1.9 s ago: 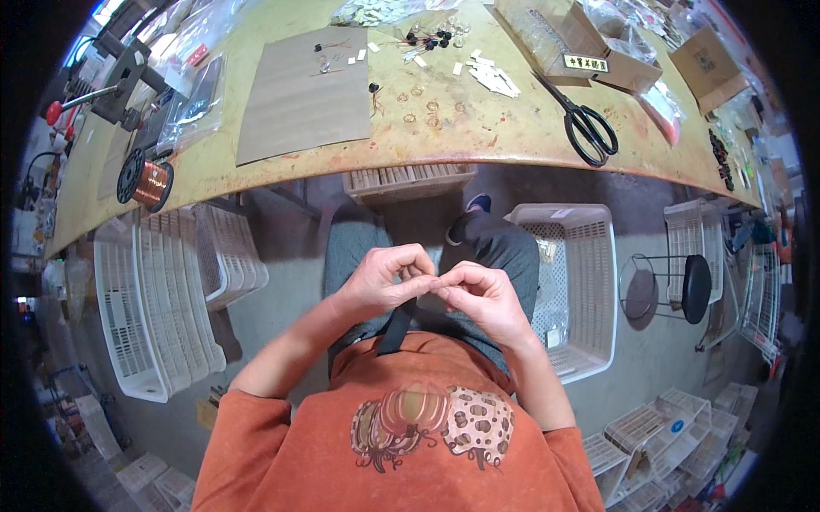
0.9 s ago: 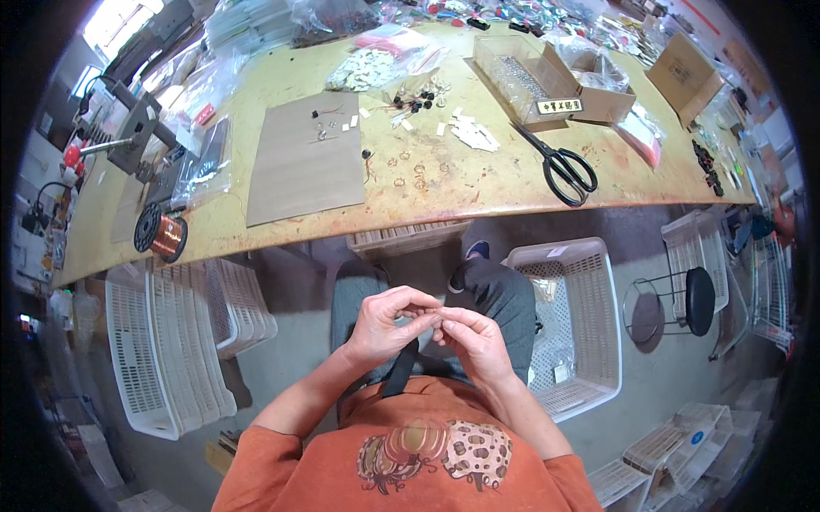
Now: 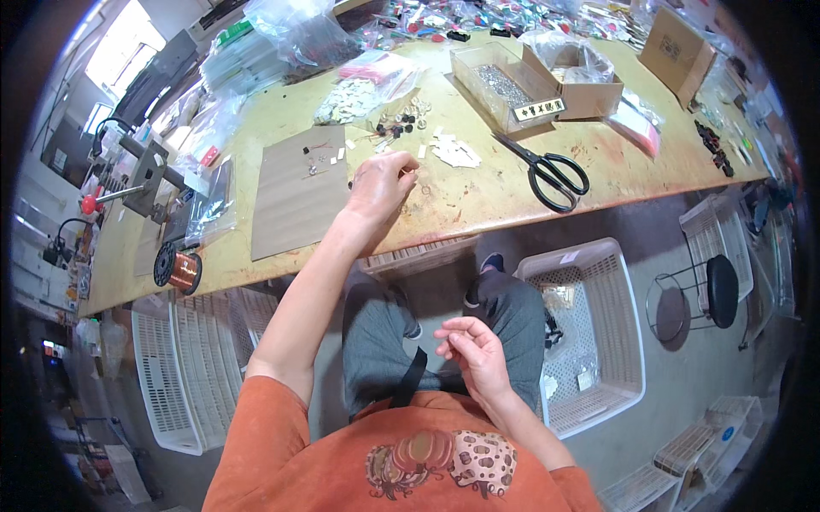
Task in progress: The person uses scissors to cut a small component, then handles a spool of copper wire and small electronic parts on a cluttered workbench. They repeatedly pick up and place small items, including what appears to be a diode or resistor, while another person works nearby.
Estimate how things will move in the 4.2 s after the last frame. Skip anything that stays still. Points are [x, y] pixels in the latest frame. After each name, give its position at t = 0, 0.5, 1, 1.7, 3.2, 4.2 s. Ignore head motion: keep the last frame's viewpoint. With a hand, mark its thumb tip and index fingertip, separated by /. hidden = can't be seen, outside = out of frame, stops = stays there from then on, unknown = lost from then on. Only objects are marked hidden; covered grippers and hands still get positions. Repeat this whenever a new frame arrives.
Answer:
short length of thin copper wire: hidden hidden hidden [251, 219] [353, 359] [405, 381]
left hand: [414, 175]/[413, 166] [367, 213]/[364, 209] [236, 227]/[236, 222] [247, 218]/[246, 218] [345, 364]/[341, 361] [383, 378]/[377, 374]
right hand: [452, 333]/[446, 324] [467, 333]/[462, 325] [451, 341]/[446, 333] [452, 344]/[448, 337] [371, 364]/[347, 335] [435, 391]/[436, 390]

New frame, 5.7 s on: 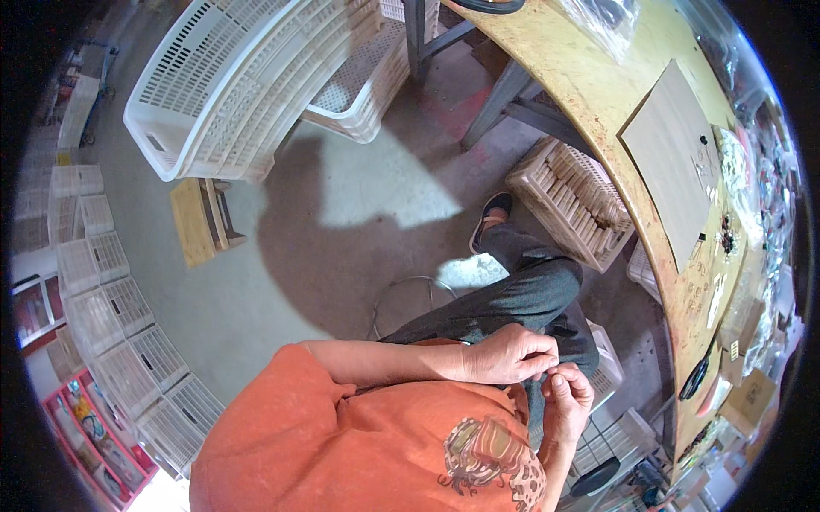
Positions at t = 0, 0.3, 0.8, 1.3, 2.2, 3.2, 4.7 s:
short length of thin copper wire: [551, 369] [558, 358] [551, 356] [542, 348] [543, 363] [566, 358] hidden
left hand: [552, 364]/[545, 367] [553, 352]/[553, 370] [547, 361]/[545, 357] [539, 358]/[537, 345] [538, 374]/[539, 362] [544, 365]/[551, 357] [449, 311]/[444, 308]
right hand: [553, 378]/[554, 372] [552, 367]/[556, 361] [552, 372]/[547, 356] [559, 359]/[542, 349] [551, 372]/[541, 364] [600, 358]/[593, 346] [626, 305]/[617, 299]

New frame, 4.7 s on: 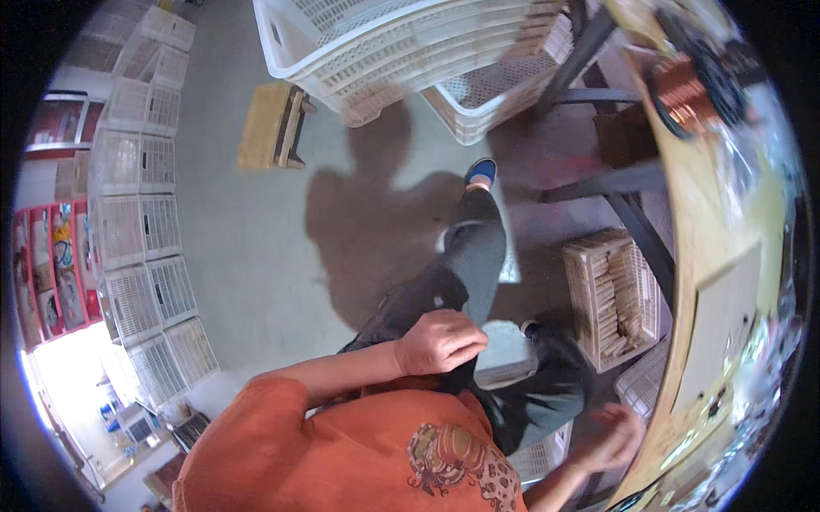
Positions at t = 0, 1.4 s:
left hand: [481, 346]/[479, 341] [423, 242]/[423, 223]
right hand: [620, 419]/[616, 410] [433, 282]/[419, 264]

